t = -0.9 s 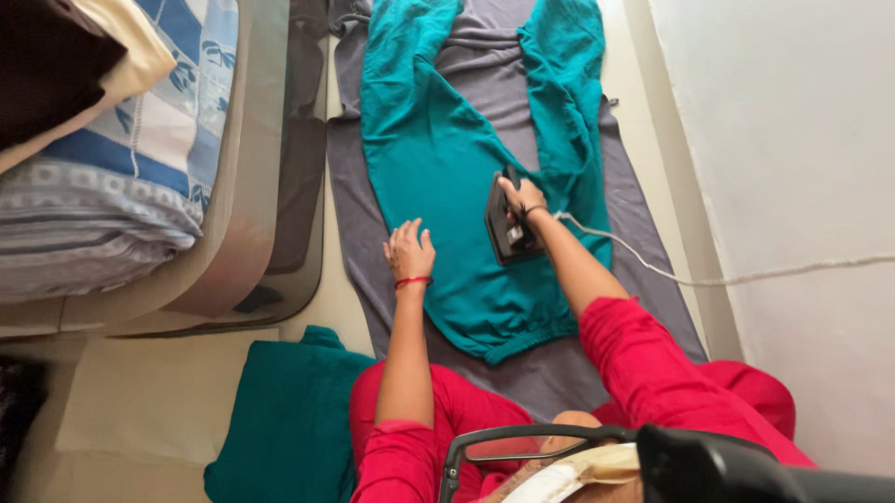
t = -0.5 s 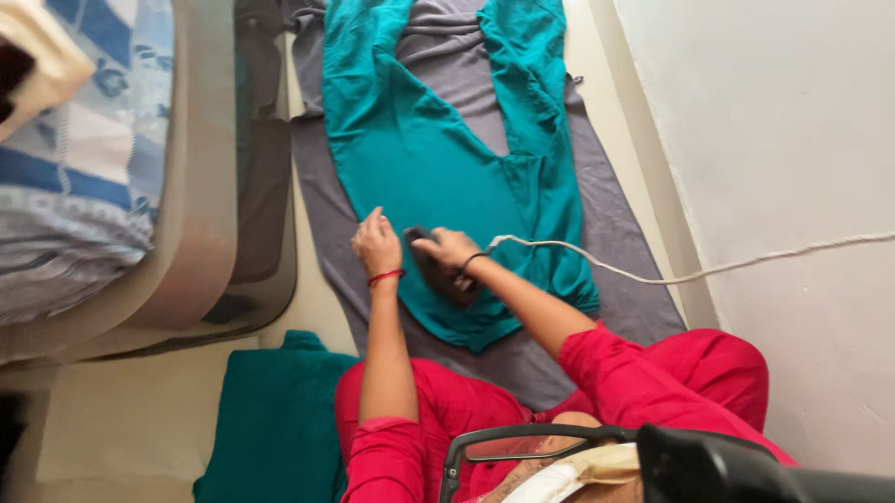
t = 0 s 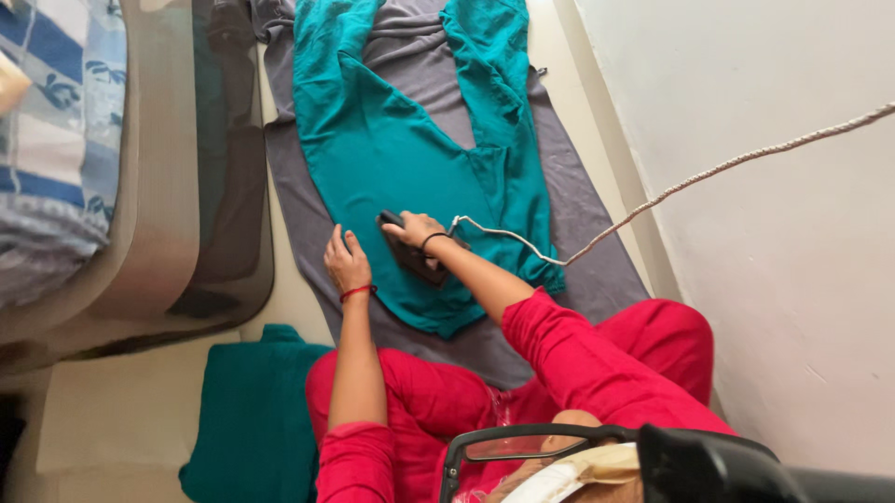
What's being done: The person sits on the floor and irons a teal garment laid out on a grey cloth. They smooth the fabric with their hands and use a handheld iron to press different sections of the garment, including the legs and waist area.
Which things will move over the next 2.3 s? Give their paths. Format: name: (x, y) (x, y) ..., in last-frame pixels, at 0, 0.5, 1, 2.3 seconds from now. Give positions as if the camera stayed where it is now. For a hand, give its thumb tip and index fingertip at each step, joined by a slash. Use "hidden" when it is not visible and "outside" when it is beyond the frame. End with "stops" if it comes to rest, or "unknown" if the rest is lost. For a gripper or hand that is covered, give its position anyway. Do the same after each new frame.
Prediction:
black corded iron: (414, 249) (519, 246) (591, 175) (593, 210)
teal trousers: (422, 170) (425, 183) (430, 189) (418, 193)
left hand: (349, 233)/(338, 226) (382, 268)/(363, 264) (380, 284)/(368, 286) (422, 195)/(415, 184)
right hand: (385, 227)/(403, 222) (493, 211)/(511, 219) (585, 187)/(595, 177) (566, 228)/(597, 229)

